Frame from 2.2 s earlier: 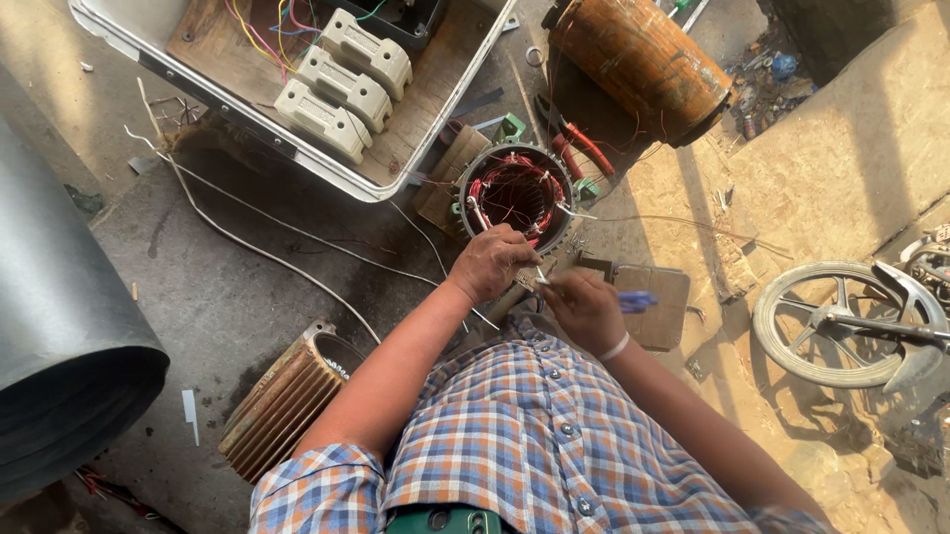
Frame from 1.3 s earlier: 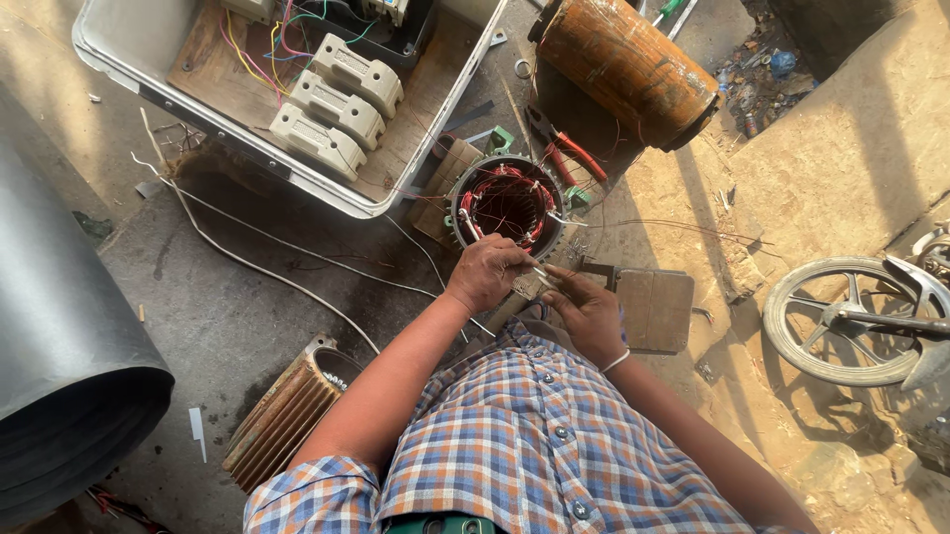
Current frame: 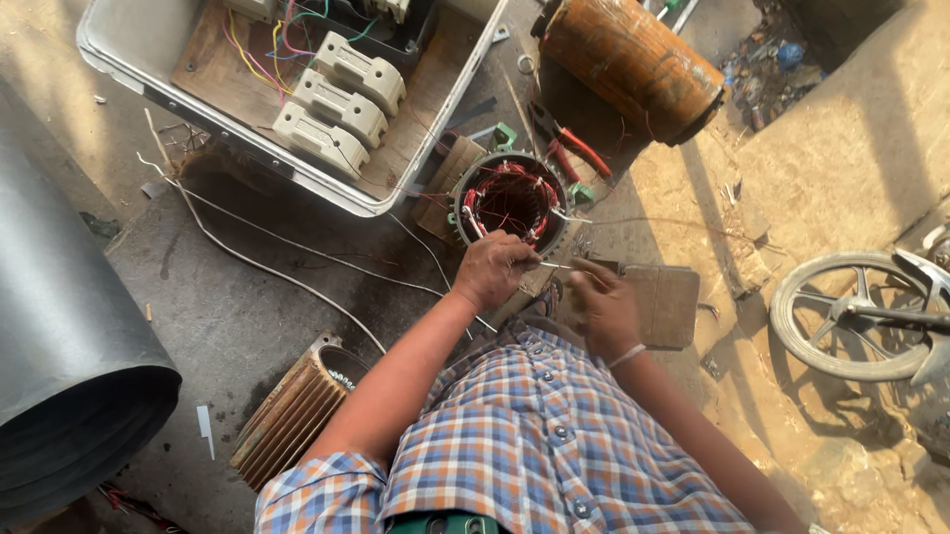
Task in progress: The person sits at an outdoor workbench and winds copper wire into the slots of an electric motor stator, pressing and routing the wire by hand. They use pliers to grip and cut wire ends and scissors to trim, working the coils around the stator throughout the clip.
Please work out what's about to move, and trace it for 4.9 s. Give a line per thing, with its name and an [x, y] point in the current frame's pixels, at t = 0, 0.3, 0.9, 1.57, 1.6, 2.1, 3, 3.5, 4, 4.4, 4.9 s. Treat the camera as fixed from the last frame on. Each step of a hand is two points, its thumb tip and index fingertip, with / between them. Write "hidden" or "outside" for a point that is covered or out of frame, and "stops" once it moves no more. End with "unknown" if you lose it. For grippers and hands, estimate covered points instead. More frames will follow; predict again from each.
blue-handled scissors: hidden [651, 287] [609, 244] [659, 251] [671, 258] [648, 274] [608, 301] [641, 256] [673, 280] [625, 291] [622, 250]
right hand: [565, 267]/[566, 251] [570, 293]/[570, 262] [544, 277]/[529, 255] [576, 277]/[569, 259] [584, 280]/[575, 261] [537, 261]/[554, 247] [534, 290]/[543, 278] [558, 302]/[558, 294] [577, 294]/[580, 283] [545, 287]/[542, 259] [551, 284]/[537, 273]

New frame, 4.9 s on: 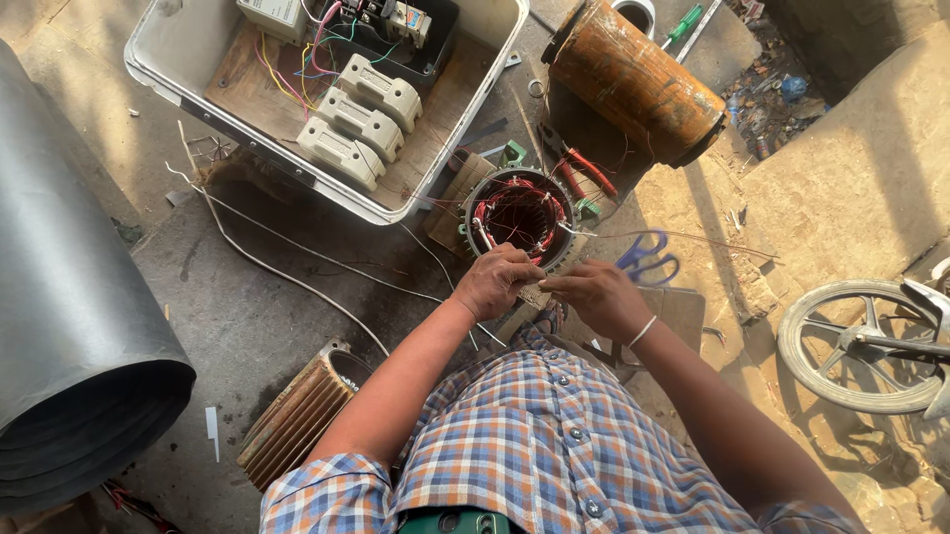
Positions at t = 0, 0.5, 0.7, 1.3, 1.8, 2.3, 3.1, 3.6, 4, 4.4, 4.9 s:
blue-handled scissors: [629, 267] [601, 340] [580, 343] hidden hidden [631, 299] [657, 322] [626, 314] [639, 316] [652, 319] [670, 322]
right hand: [561, 298]/[547, 287] [566, 292]/[576, 276] [554, 283]/[569, 275] [559, 291]/[569, 285] [551, 304]/[559, 296] [555, 318]/[557, 302] [585, 313]/[584, 298] [548, 306]/[544, 272] [562, 294]/[563, 270] [562, 291]/[562, 269] [580, 307]/[577, 279]

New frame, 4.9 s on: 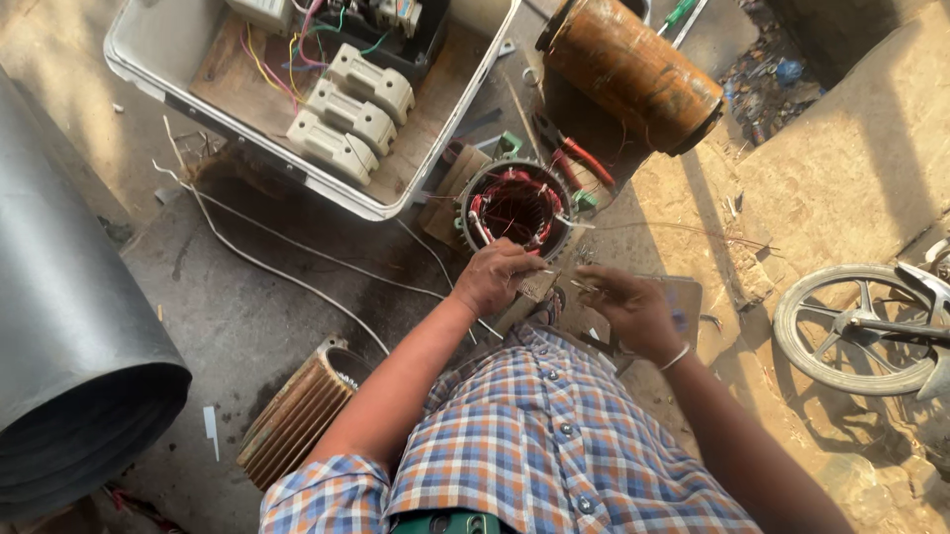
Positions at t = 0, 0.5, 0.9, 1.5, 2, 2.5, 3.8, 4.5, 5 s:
blue-handled scissors: [667, 309] [662, 295] [658, 285] [653, 271] [675, 341] [672, 301] [471, 343] [437, 368] [384, 335]
long white insulation sleeving: [260, 263] [260, 263] [260, 263] [260, 263] [260, 263] [260, 263] [286, 324] [295, 328] [254, 303]
left hand: [530, 273]/[540, 266] [529, 277]/[542, 273] [526, 277]/[540, 275] [528, 278]/[535, 276] [513, 273]/[523, 261] [530, 335]/[526, 327] [390, 363]/[392, 361] [422, 359]/[427, 362] [410, 367]/[413, 360]
right hand: [577, 296]/[574, 268] [541, 273]/[560, 260] [553, 298]/[562, 285] [561, 314]/[560, 303] [644, 281]/[633, 276] [686, 331]/[655, 291] [481, 368]/[474, 359] [446, 387]/[452, 375] [408, 340]/[388, 341]

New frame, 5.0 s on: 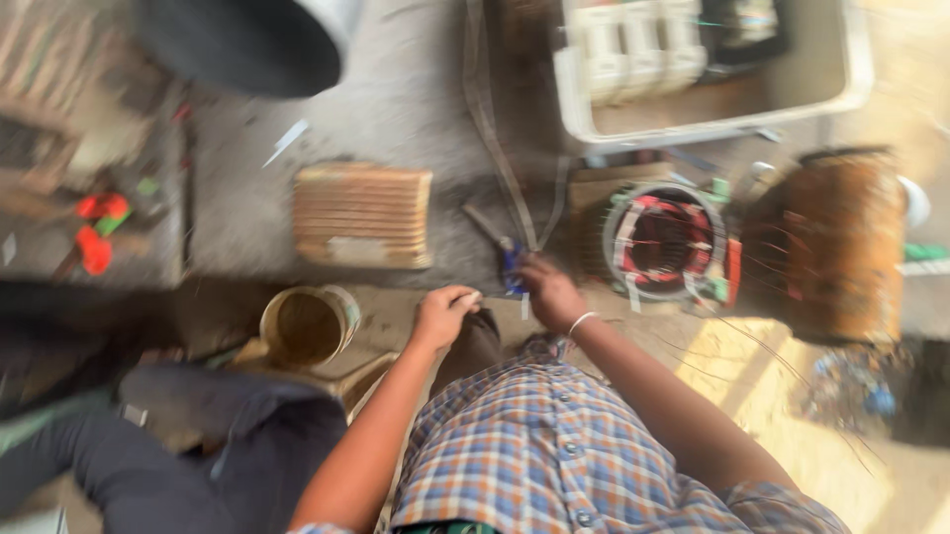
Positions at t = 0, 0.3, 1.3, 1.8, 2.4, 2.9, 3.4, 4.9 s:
short white sleeve piece: [472, 300] [541, 309] [712, 233] [684, 197] [640, 203] [611, 228] [620, 236] hidden
left hand: [478, 290]/[482, 289] [533, 308]/[541, 299] [688, 217]/[688, 210] [666, 193]/[665, 190] [626, 212]/[629, 207] [602, 240]/[602, 230] [609, 253]/[606, 242] [608, 278]/[622, 275]
right hand: [515, 272]/[500, 257] [631, 350]/[632, 330] [690, 259]/[684, 234] [653, 224]/[654, 209] [608, 269]/[610, 253] [601, 252]/[603, 241] [606, 246]/[606, 241] [616, 301]/[613, 281]

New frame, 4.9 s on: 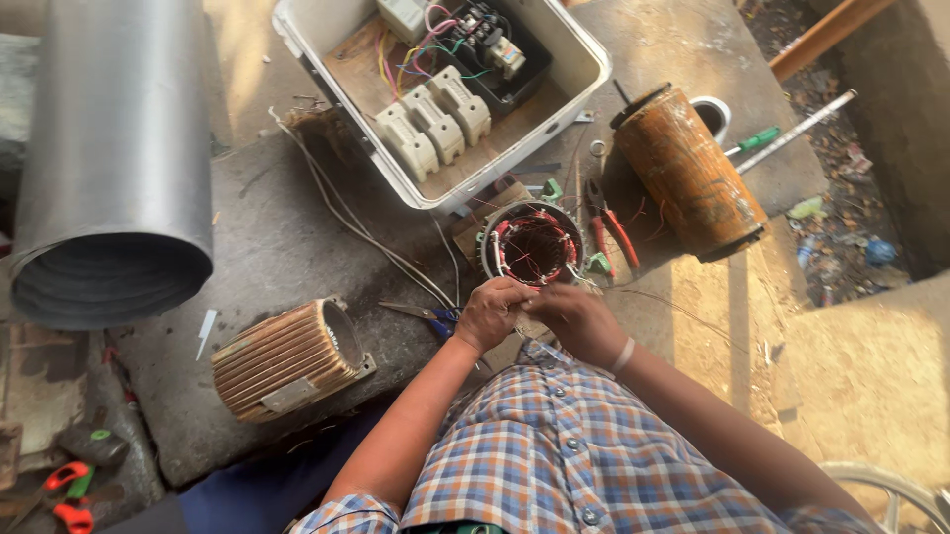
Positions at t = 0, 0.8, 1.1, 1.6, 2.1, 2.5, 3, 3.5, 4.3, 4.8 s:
left hand: [527, 304]/[536, 295] [556, 311]/[558, 303] [558, 316]/[560, 310] [561, 315]/[558, 314] [564, 309]/[562, 308] [564, 312]/[560, 310] [563, 310]/[561, 309] [561, 309]/[559, 307] stops
right hand: [534, 321]/[523, 308] [589, 304]/[585, 300] [573, 311]/[572, 308] [561, 314]/[559, 311] [563, 301]/[558, 310] [562, 299]/[557, 309] [579, 306]/[580, 308] [563, 313]/[566, 306] [568, 311]/[569, 305] [569, 321]/[563, 301]

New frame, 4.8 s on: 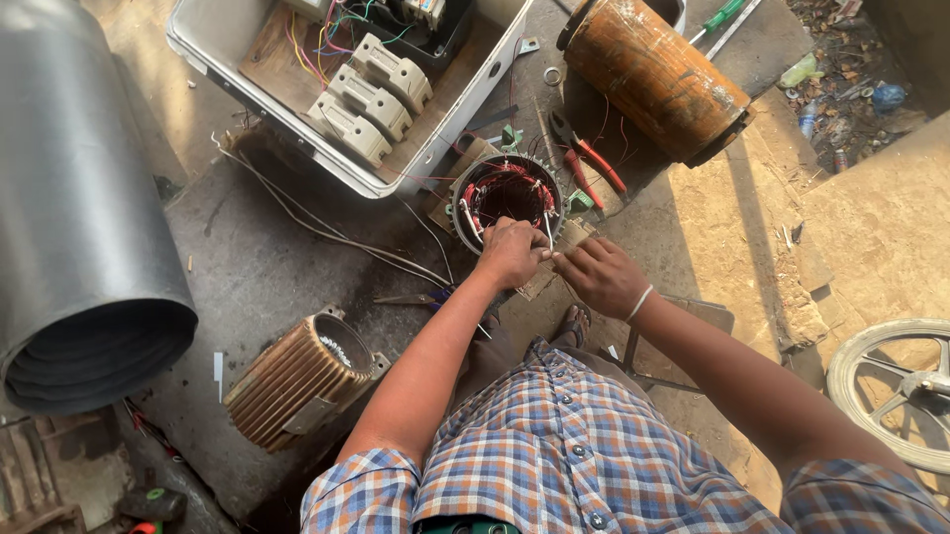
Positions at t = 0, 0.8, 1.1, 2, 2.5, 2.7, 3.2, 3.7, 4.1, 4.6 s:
red-handled pliers: [577, 153] [577, 153] [577, 153] [577, 153] [575, 151] [586, 157] [654, 317] [608, 283] [609, 285] [645, 308]
right hand: [559, 269]/[547, 250] [559, 272]/[546, 252] [547, 262]/[549, 262] [573, 286]/[567, 286] [578, 189]/[595, 131] [580, 182]/[603, 156] [665, 350]/[655, 311] [636, 317]/[619, 274] [622, 317]/[618, 291] [669, 350]/[671, 297]

